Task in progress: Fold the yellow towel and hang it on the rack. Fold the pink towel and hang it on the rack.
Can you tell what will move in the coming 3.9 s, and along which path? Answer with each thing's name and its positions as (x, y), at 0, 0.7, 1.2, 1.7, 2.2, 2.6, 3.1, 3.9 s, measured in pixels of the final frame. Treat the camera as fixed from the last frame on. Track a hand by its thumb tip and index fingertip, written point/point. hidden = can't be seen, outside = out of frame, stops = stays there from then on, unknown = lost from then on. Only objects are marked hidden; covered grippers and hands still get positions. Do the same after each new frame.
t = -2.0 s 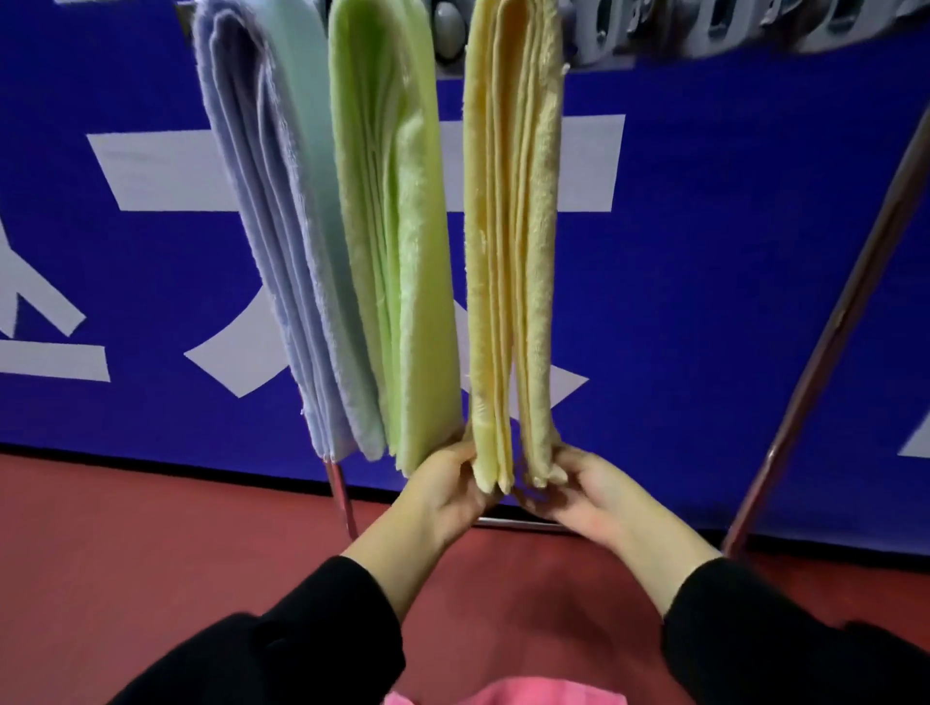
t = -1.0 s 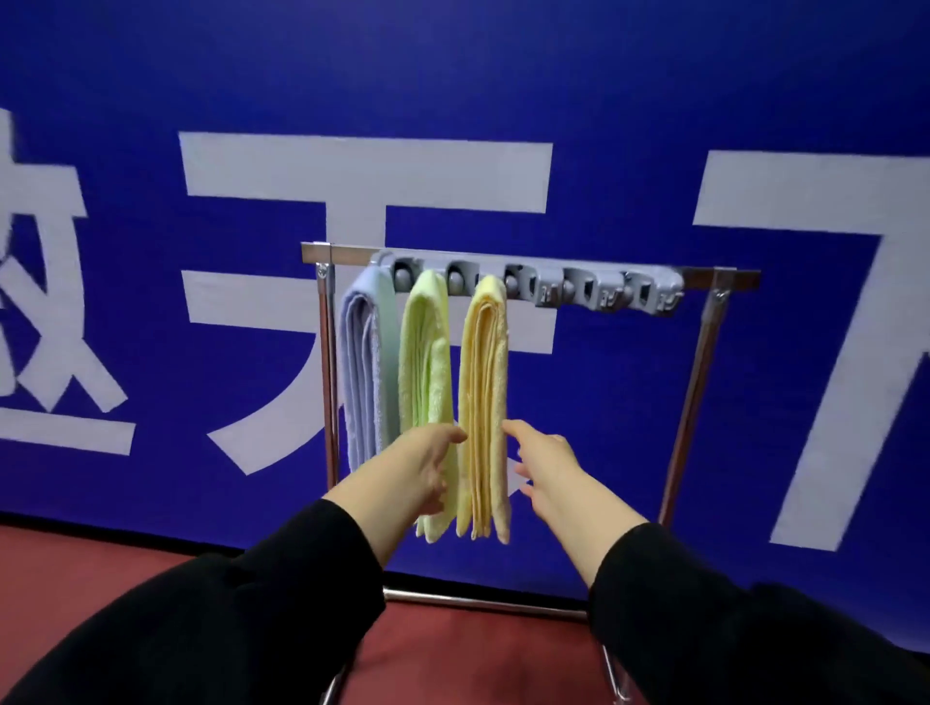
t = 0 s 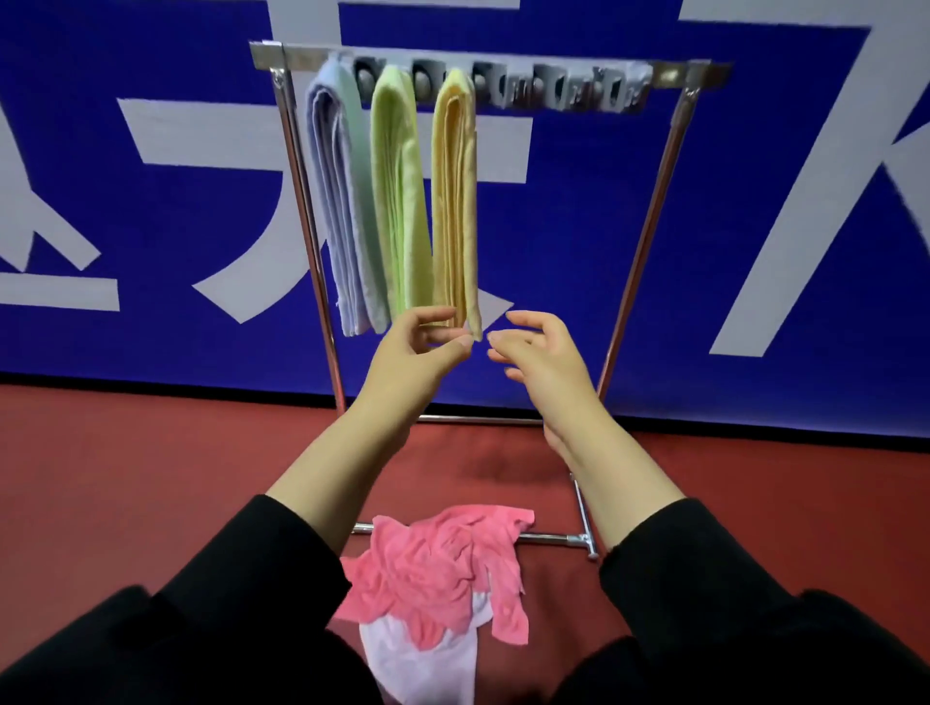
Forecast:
pink towel with white label: (448, 570) (448, 570) (448, 570) (448, 570) (466, 554) (455, 562) (454, 582) (471, 598)
left hand: (470, 339)/(459, 311) (460, 458)/(454, 443) (444, 510)/(442, 498) (455, 572)/(455, 550) (440, 586)/(441, 576) (428, 616)/(422, 614) (426, 567)/(433, 557) (457, 611)/(450, 587)
right hand: (492, 334)/(506, 315) (483, 445)/(488, 436) (495, 483)/(496, 476) (497, 561)/(500, 545) (493, 579)/(505, 556) (492, 592)/(493, 586) (494, 633)/(488, 642) (520, 615)/(527, 621)

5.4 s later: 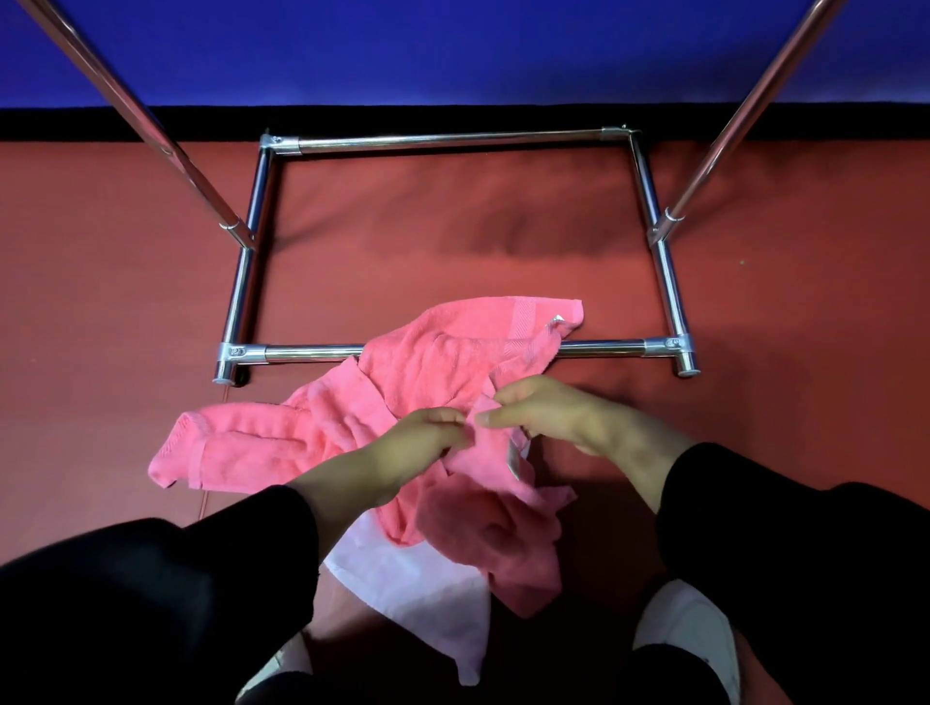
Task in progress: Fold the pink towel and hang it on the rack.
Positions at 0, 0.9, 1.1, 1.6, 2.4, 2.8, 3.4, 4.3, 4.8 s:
pink towel with white label: (491, 509) (488, 511) (483, 506) (476, 491) (463, 410) hidden hidden hidden outside
left hand: (474, 440)/(476, 441) (461, 419)/(461, 422) (426, 395)/(429, 407) (353, 396)/(360, 411) outside/(24, 117) unknown
right hand: (473, 423)/(481, 423) (508, 485)/(498, 469) (539, 501)/(543, 494) (563, 464)/(570, 452) (915, 187)/(837, 165) unknown

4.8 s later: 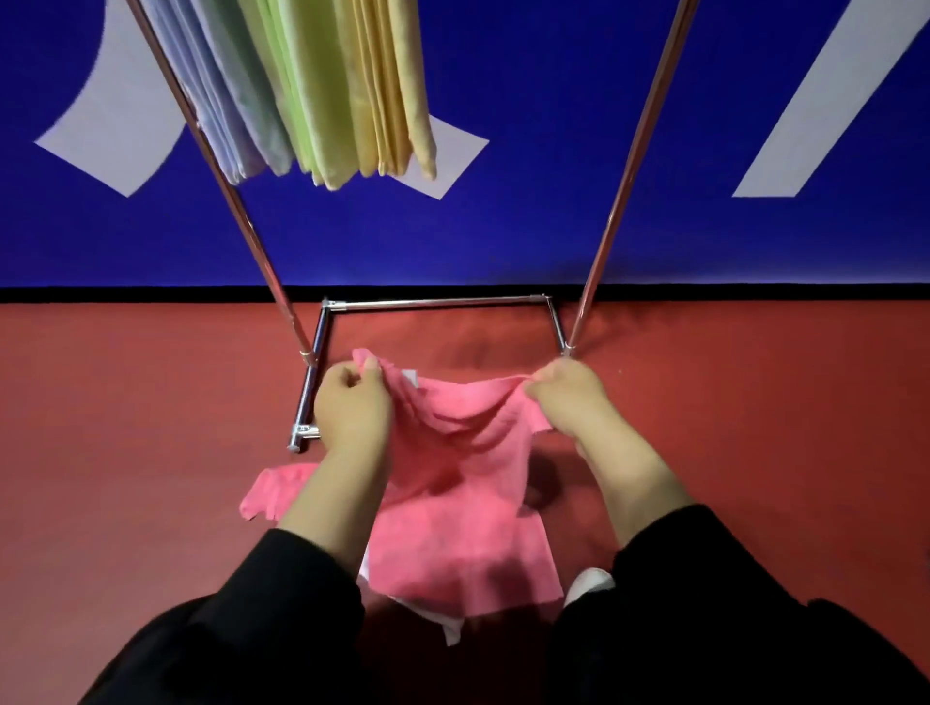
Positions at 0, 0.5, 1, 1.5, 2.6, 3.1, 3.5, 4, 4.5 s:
pink towel with white label: (462, 491) (451, 442) (453, 434) (456, 437) (465, 442) (460, 440) (450, 436) (436, 426) (466, 447)
left hand: (366, 353)/(376, 382) (399, 300)/(413, 326) (416, 295)/(435, 312) (436, 316)/(455, 325) (482, 330)/(491, 323) (469, 317)/(477, 325) (416, 292)/(431, 308) (370, 285)/(383, 302) (482, 331)/(486, 340)
right hand: (533, 388)/(531, 391) (526, 347)/(484, 331) (531, 344)/(486, 326) (473, 350)/(487, 347) (483, 331)/(489, 332) (469, 339)/(493, 340) (467, 401)/(481, 392) (512, 365)/(513, 348) (516, 355)/(594, 348)

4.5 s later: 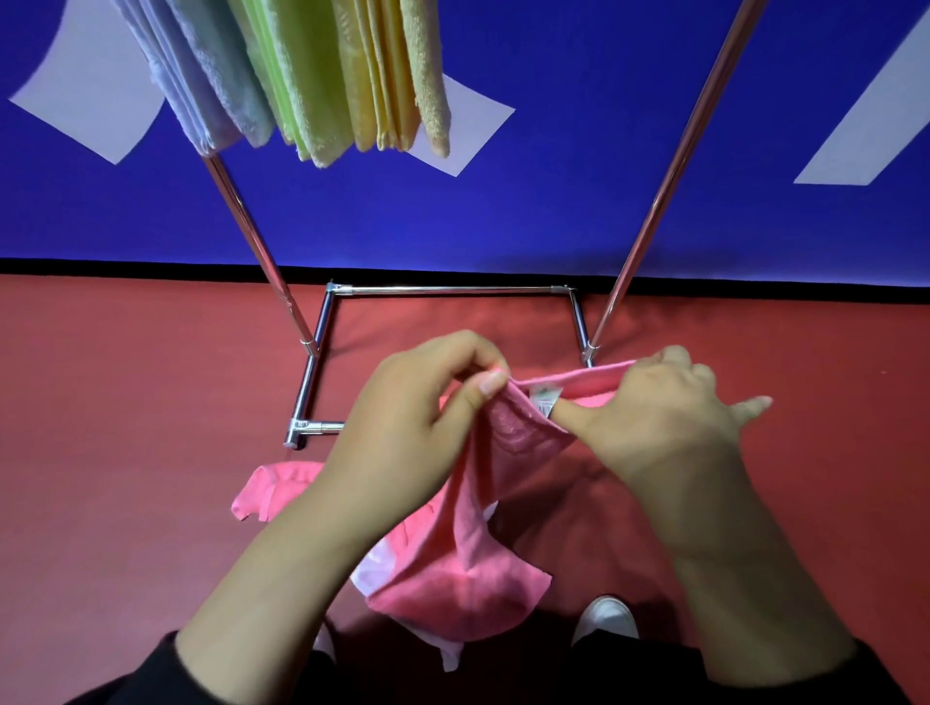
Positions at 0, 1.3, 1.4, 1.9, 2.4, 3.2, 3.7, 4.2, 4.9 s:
pink towel with white label: (472, 509) (442, 481) (448, 479) (465, 483) (464, 515) hidden outside (457, 524) (451, 516)
left hand: (498, 371)/(503, 381) (359, 322)/(373, 345) (354, 328)/(377, 350) (415, 365)/(416, 353) (353, 325)/(367, 333) unknown
right hand: (539, 390)/(634, 379) (547, 383)/(562, 375) (556, 368)/(564, 366) (584, 355)/(576, 347) (587, 334)/(607, 340) unknown

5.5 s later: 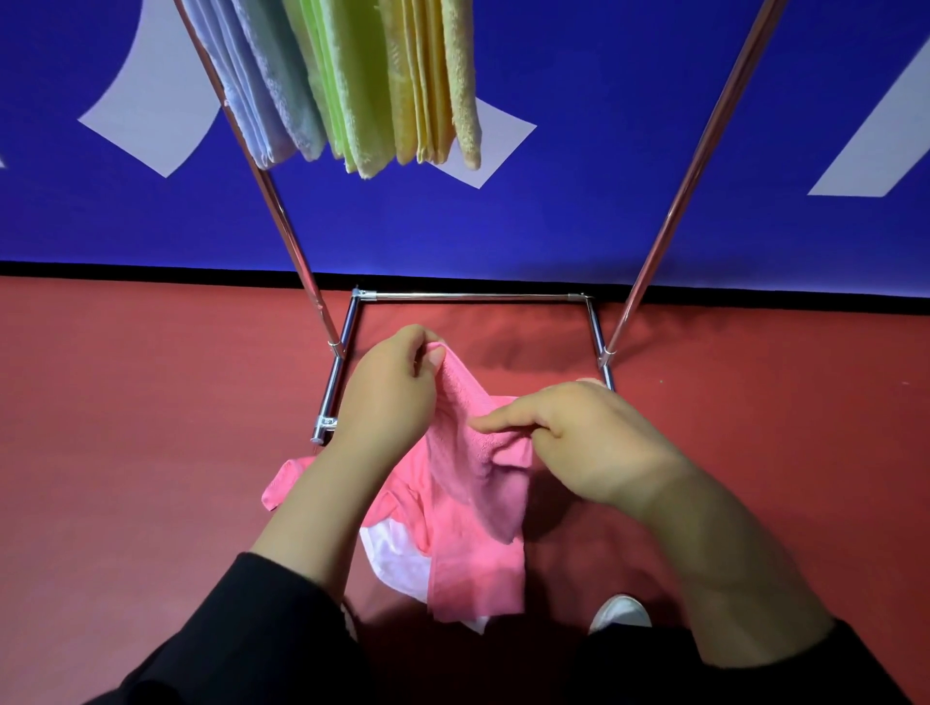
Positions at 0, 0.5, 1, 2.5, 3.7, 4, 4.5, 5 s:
pink towel with white label: (480, 487) (477, 488) (473, 497) (498, 485) (482, 471) (478, 472) (494, 475) (510, 465)
left hand: (432, 345)/(438, 353) (439, 346)/(450, 353) (465, 364)/(479, 370) (502, 374)/(521, 378) (484, 349)/(497, 348) (476, 346)/(494, 346) (521, 395)/(524, 367) (542, 412)/(557, 389)
right hand: (547, 438)/(466, 425) (526, 429)/(466, 429) (484, 445)/(472, 448) (511, 372)/(538, 385) (516, 383)/(556, 302) (523, 377)/(534, 373) (519, 365)/(534, 358) (549, 346)/(555, 334)

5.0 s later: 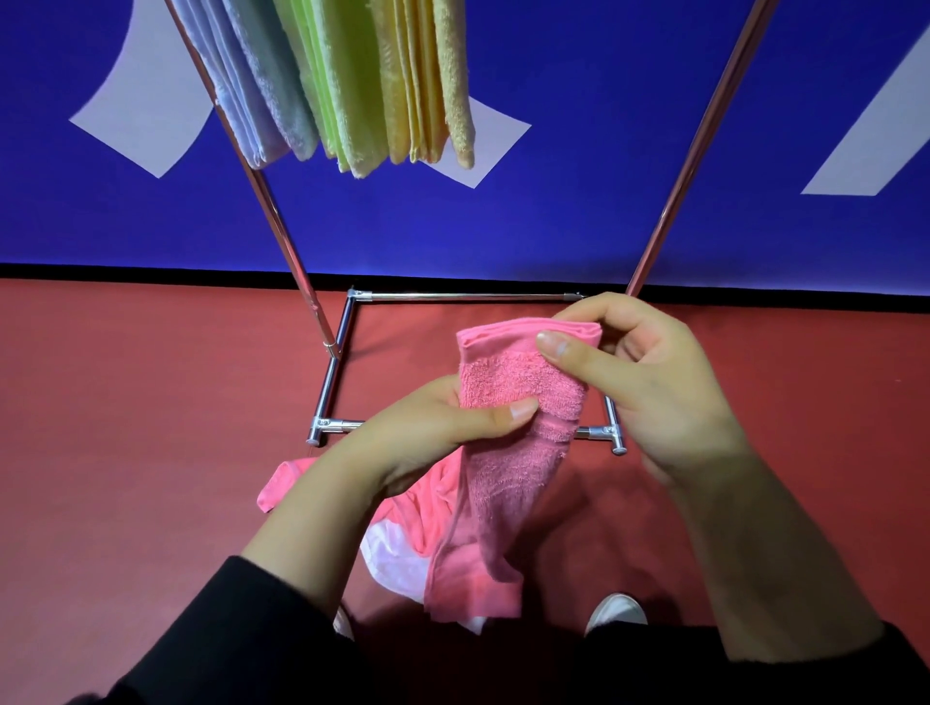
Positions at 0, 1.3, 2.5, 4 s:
pink towel with white label: (503, 465) (517, 543) (491, 420) (498, 466)
left hand: (535, 412)/(550, 388) (544, 495)/(557, 508) (486, 328)/(515, 335) (447, 426)/(411, 388)
right hand: (540, 345)/(547, 333) (564, 293)/(586, 287) (541, 316)/(486, 353) (505, 434)/(469, 431)

